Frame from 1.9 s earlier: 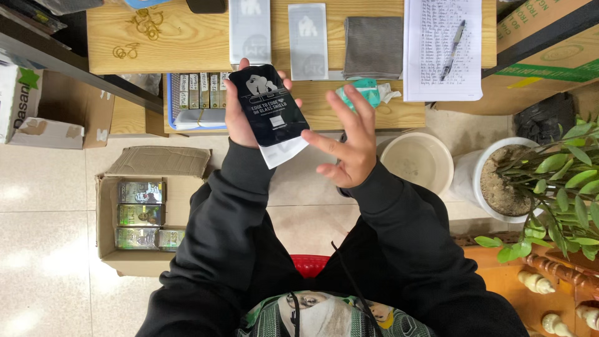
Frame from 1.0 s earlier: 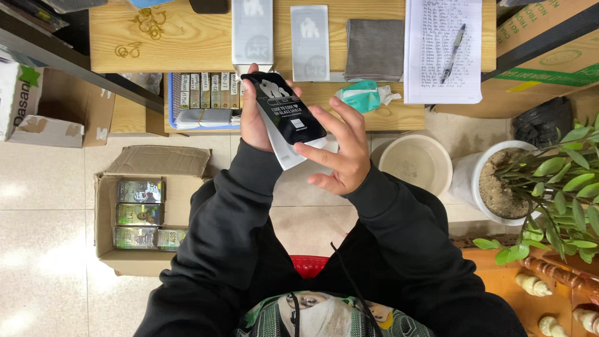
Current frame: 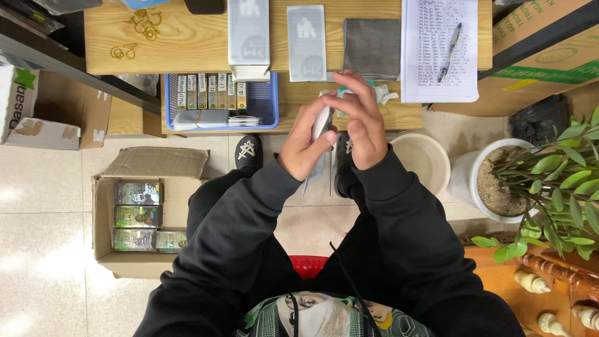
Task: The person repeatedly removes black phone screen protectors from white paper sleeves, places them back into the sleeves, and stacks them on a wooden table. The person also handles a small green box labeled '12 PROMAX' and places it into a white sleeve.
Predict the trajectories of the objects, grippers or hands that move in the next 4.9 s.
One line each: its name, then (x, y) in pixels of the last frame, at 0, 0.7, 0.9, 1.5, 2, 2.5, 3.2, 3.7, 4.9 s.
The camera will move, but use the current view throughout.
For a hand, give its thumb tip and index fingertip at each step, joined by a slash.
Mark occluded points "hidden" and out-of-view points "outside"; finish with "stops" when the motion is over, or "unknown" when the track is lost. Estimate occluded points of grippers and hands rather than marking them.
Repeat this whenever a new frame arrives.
black screen protector: (331, 150) (325, 134) (325, 137) (347, 134) stops
white paper sleeve: (318, 131) (312, 127) (312, 126) (301, 117) stops
left hand: (332, 135)/(328, 99) (339, 138)/(309, 82) (342, 143)/(312, 85) (318, 121)/(303, 87) (319, 118)/(314, 100) (316, 115)/(317, 110) stops
right hand: (353, 126)/(324, 104) (350, 112)/(324, 95) (336, 123)/(320, 99) (386, 100)/(335, 79) (388, 98)/(340, 81) (386, 95)/(337, 82) (390, 99)/(339, 84) stops

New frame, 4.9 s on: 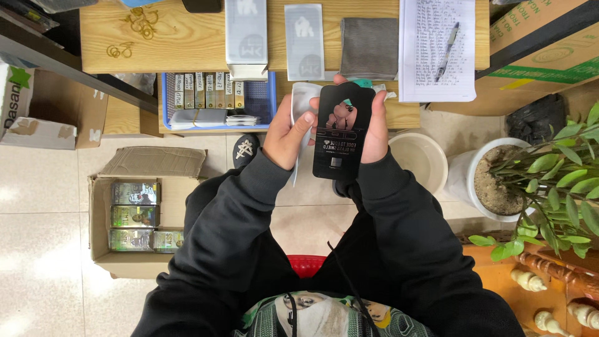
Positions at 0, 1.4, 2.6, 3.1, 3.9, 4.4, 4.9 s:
black screen protector: (342, 131) (341, 131) (334, 122) (331, 120) (317, 120) stops
white paper sleeve: (301, 114) (302, 114) (301, 108) (313, 120) (288, 140) stops
left hand: (314, 115)/(316, 106) (313, 115)/(316, 108) (318, 122)/(305, 84) (339, 142)/(322, 94) (292, 114)/(329, 117) (290, 116)/(327, 116) (285, 114)/(329, 119)
right hand: (389, 97)/(337, 83) (386, 96)/(336, 82) (368, 103)/(350, 71) (356, 108)/(341, 80) (352, 114)/(354, 88) (349, 116)/(353, 92) (346, 116)/(350, 87)

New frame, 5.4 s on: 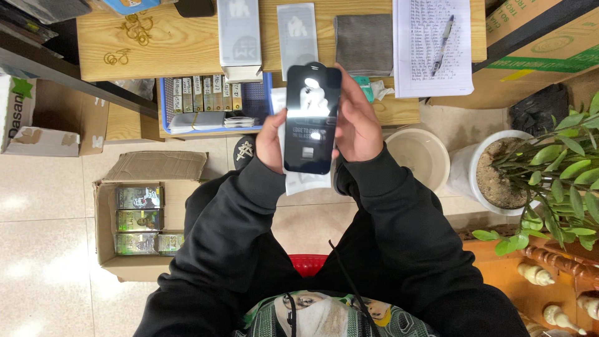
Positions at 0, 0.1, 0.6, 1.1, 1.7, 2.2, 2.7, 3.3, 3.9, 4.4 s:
black screen protector: (311, 119) (321, 127) (362, 117) (357, 137) (389, 103) (379, 110) (365, 113) (329, 117) hidden hidden
white paper sleeve: (285, 140) (292, 148) (324, 160) (312, 154) (317, 178) (316, 188) (325, 187) (325, 171) (306, 155) (314, 143)
left hand: (286, 114)/(325, 110) (299, 117)/(338, 115) (320, 131)/(338, 134) (322, 141)/(325, 139) (326, 139)/(332, 142) (339, 163)/(336, 166) (346, 167)/(350, 168) (326, 132)/(325, 133) (308, 116)/(308, 121) (325, 129)/(319, 128)
right hand: (344, 110)/(338, 74) (353, 104)/(337, 71) (414, 72)/(362, 58) (372, 88)/(332, 90) (443, 62)/(397, 52) (421, 59)/(370, 55) (406, 61)/(357, 57) (351, 89)/(309, 99) (314, 139)/(310, 110) (324, 121)/(323, 103)

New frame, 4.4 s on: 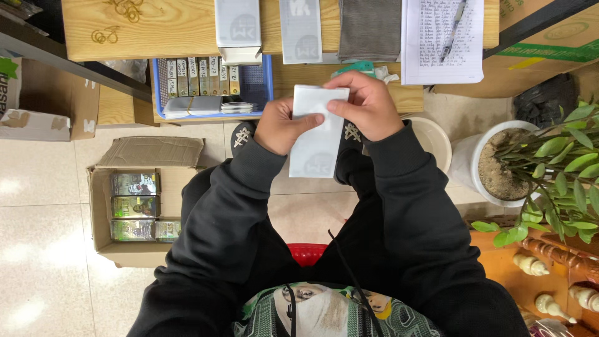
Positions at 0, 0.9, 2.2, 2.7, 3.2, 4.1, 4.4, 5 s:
white paper sleeve: (317, 132) (295, 98) (339, 113) (324, 95) (279, 62) (238, 6) (237, 5) outside
left hand: (329, 117)/(323, 116) (247, 68)/(268, 65) (329, 114)/(316, 130) (307, 93)/(302, 114) (255, 61)/(266, 84) (256, 40)/(229, 17) (260, 38)/(225, 10) (275, 50)/(258, 40)
right hand: (328, 109)/(327, 90) (294, 136)/(289, 126) (355, 68)/(354, 77) (351, 64)/(336, 79) (297, 113)/(295, 132) (295, 124)/(294, 132) (296, 126)/(293, 133) (299, 125)/(299, 127)

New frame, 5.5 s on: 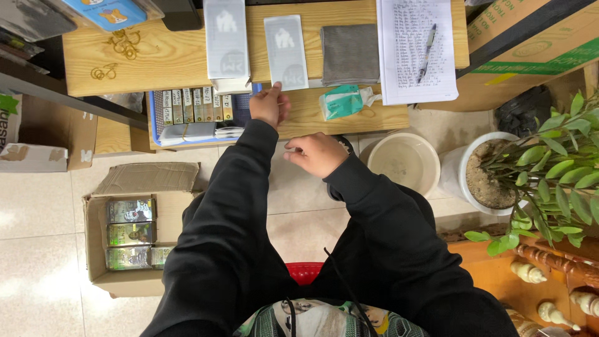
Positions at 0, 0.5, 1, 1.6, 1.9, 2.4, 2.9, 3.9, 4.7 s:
white paper sleeve: (285, 52) (282, 62) (293, 68) (242, 85) (242, 86) (262, 91) (270, 90) (300, 142) (312, 155)
black screen protector: hidden hidden hidden hidden hidden hidden (270, 31) (314, 85) (359, 75)
left hand: (280, 88)/(283, 97) (274, 96)/(278, 103) (282, 99)/(285, 92) (216, 65)/(268, 58) (217, 66)/(270, 61) (237, 68)/(293, 74) (242, 64)/(305, 79) (278, 108)/(336, 132) (304, 125)/(352, 149)
right hand: (290, 158)/(288, 153) (296, 143)/(296, 141) (305, 111)/(305, 116) (267, 127)/(274, 139) (272, 123)/(283, 139) (277, 123)/(284, 139) (281, 127)/(283, 133) (346, 91)/(305, 66) (416, 44)/(382, 20)

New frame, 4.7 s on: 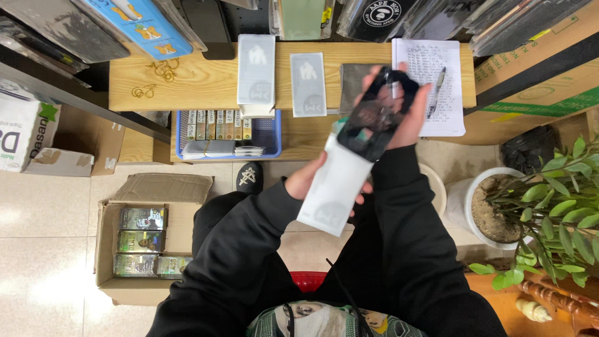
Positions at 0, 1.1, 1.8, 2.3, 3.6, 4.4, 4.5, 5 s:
white paper sleeve: (335, 185) (290, 161) (272, 145) (238, 98) (281, 188) (292, 124) (293, 125) (234, 99)
black screen protector: (377, 113) (314, 156) (294, 147) (268, 129) (283, 135) (304, 160) (305, 162) (267, 130)
left hand: (325, 156)/(368, 180) (289, 128)/(340, 146) (267, 116)/(304, 113) (234, 108)/(284, 107) (257, 118)/(292, 112) (289, 139)/(320, 139) (295, 135)/(329, 145) (236, 107)/(283, 108)
right hand: (430, 91)/(400, 68) (349, 124)/(331, 109) (305, 167)/(289, 135) (277, 214)/(258, 186) (287, 208)/(267, 170) (323, 149)/(306, 116) (329, 146)/(316, 112) (275, 217)/(255, 184)

